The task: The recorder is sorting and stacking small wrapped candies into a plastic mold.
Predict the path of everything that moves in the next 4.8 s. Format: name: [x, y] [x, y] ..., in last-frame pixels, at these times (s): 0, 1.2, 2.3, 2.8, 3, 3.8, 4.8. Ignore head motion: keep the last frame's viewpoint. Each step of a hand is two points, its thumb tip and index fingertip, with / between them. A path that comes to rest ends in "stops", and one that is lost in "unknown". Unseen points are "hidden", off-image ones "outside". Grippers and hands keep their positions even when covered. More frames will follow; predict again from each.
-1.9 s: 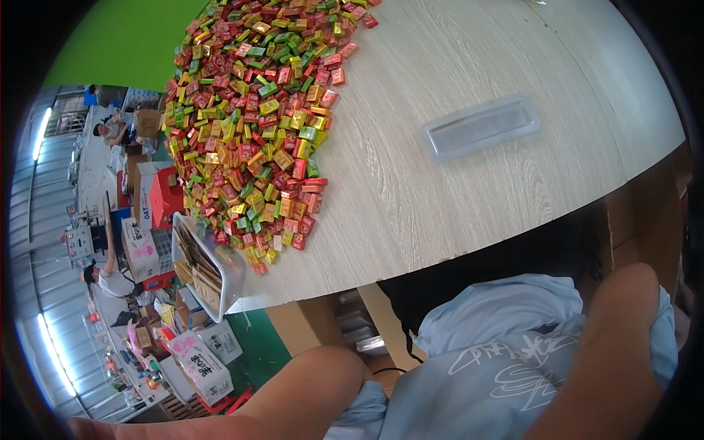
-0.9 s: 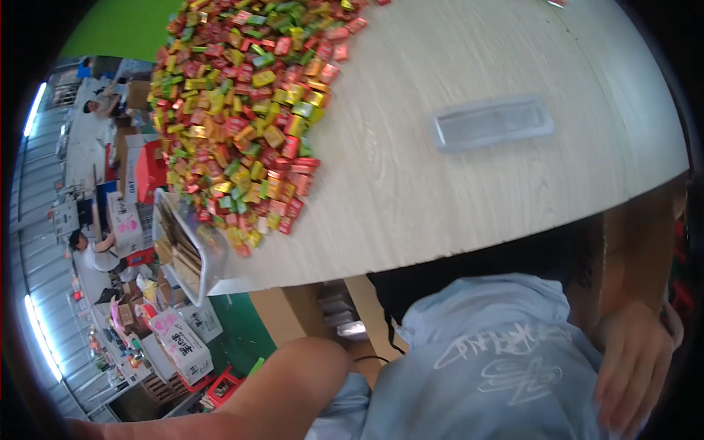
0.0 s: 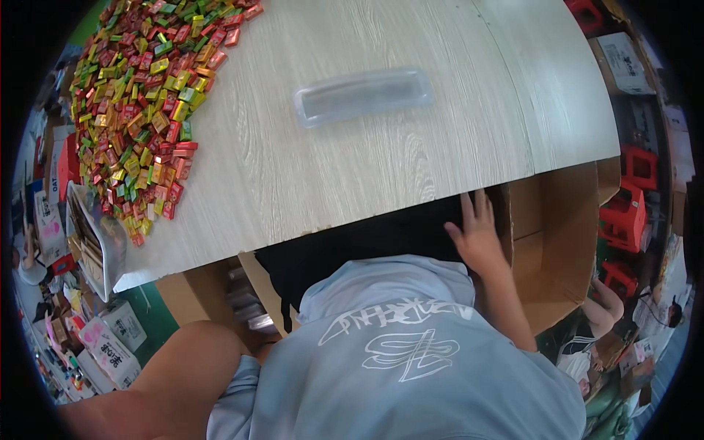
pink wrapped candy: hidden hidden [255, 70] [246, 83] stops
pink wrapped candy: hidden hidden hidden hidden hidden [312, 28] [306, 44]
right hand: [453, 223]/[464, 187] [447, 194]/[456, 165] [482, 211]/[489, 201] [291, 46]/[283, 37] [244, 31]/[240, 21] [330, 35]/[306, 28] [327, 49]/[298, 35]

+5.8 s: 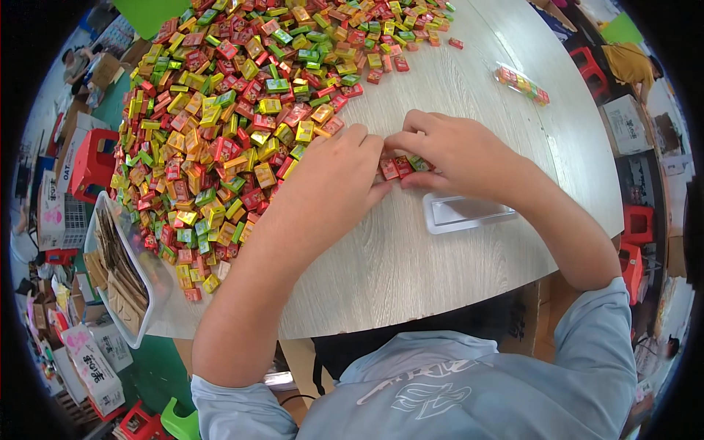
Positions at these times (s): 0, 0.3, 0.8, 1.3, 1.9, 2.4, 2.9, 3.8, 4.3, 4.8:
left hand: [383, 186]/[375, 153] [363, 174]/[357, 154] [357, 178]/[346, 160] [338, 187]/[341, 169] [321, 190]/[330, 174] [313, 187]/[328, 176] [350, 189]/[339, 162] [379, 191]/[377, 149] [395, 185]/[396, 151] [396, 177]/[399, 153]
right hand: [411, 181]/[391, 146] [404, 179]/[394, 151] [362, 80]/[353, 62] [348, 70]/[351, 58] [384, 182]/[372, 176] [457, 155]/[440, 138] [435, 167]/[423, 145] [415, 87]/[409, 71] [454, 169]/[440, 148] [435, 167]/[428, 150]

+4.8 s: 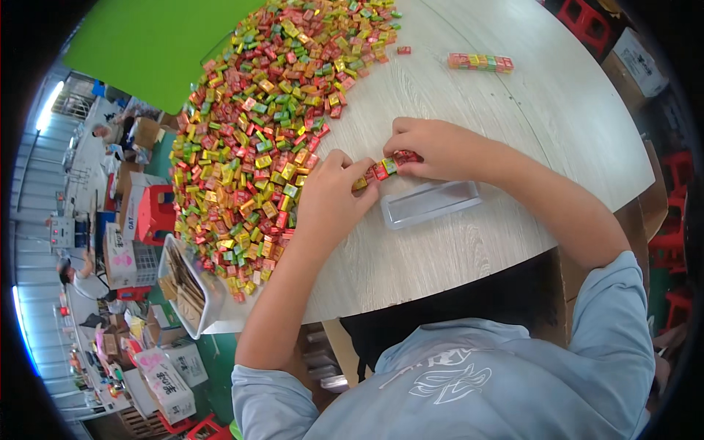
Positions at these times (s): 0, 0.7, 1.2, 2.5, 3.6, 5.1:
clear plastic mold: [430, 203] [438, 205] [431, 234] stops
strip of wrapped candies: [385, 168] [435, 191] [430, 221] [482, 61] stops
left hand: [373, 187]/[370, 166] [409, 230]/[400, 190] [405, 249]/[389, 206] [409, 261]/[393, 222] [355, 283]/[335, 253] [369, 208]/[372, 180]
right hand: [404, 169]/[396, 156] [465, 204]/[455, 175] [465, 233]/[458, 207] [513, 78]/[514, 68] [340, 91]/[343, 64] [431, 174]/[423, 160]

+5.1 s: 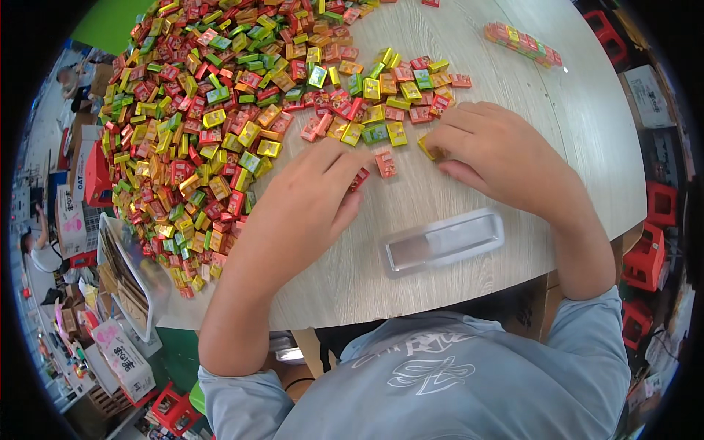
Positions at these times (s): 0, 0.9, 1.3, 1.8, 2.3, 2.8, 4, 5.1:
clear plastic mold: [441, 242] [441, 242] [441, 242] [441, 242] [441, 242] [441, 242] [435, 231] [416, 263]
strip of wrapped candies: hidden hidden hidden hidden [401, 168] [401, 171] [431, 213] [415, 246]
yellow wrapped candy: [430, 147] [403, 166] [403, 166] [403, 166] [403, 166] [401, 171] hidden hidden
red wrapped candy: hidden hidden [453, 133] [436, 164] [436, 164] [431, 166] hidden hidden
yellow wrapped candy: [352, 133] [352, 133] [352, 133] [341, 154] [354, 180] hidden hidden hidden
left hand: [357, 195]/[367, 159] [390, 194]/[385, 152] [337, 167]/[333, 132] [336, 177]/[330, 162] [355, 200]/[343, 171] [384, 191]/[383, 157] [389, 267]/[393, 231] [392, 268]/[390, 234]
right hand: [445, 164]/[441, 145] [441, 171]/[427, 152] [462, 136]/[450, 118] [454, 143]/[449, 131] [465, 171]/[464, 153] [427, 185]/[412, 149] [469, 251]/[465, 217] [460, 253]/[468, 245]

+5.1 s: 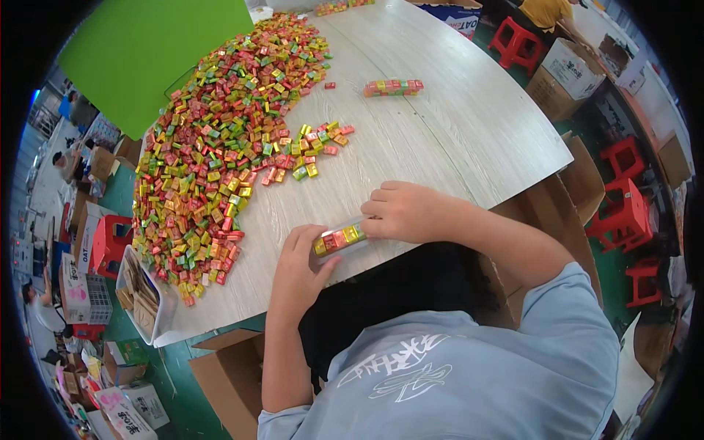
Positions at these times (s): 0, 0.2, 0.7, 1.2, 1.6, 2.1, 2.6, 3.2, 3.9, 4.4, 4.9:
clear plastic mold: [343, 246] [344, 247] [350, 240] [353, 239] [353, 236] stops
strip of wrapped candies: [342, 238] [345, 238] [388, 81] stops
green wrapped candy: [299, 173] [299, 173] [299, 173] [299, 173] [299, 173] [299, 173] [308, 179] [318, 186] stops
yellow wrapped candy: [311, 170] [311, 170] [311, 170] [311, 170] [311, 170] [311, 170] [311, 170] [322, 177] [326, 182] stops
orange wrapped candy: hidden hidden hidden hidden hidden [343, 140] [343, 140] [343, 140] [346, 145] [348, 149] [347, 175]
left hand: [333, 260]/[322, 231] [334, 261]/[321, 231] [339, 264]/[325, 234] [341, 265]/[327, 235] [341, 265]/[329, 236] [325, 252]/[310, 224] [316, 201]/[310, 179] [317, 203]/[315, 179] [300, 198]/[297, 182] [293, 192]/[288, 178] [286, 195]/[281, 182]
right hand: [378, 236]/[379, 227] [385, 230]/[386, 224] [416, 83]/[411, 77] [412, 96]/[411, 84] [409, 96]/[410, 84] [395, 90]/[393, 80] [347, 175]/[338, 165] [338, 186]/[330, 176] [348, 154]/[336, 143] [359, 152]/[357, 146] [351, 153]/[350, 148]

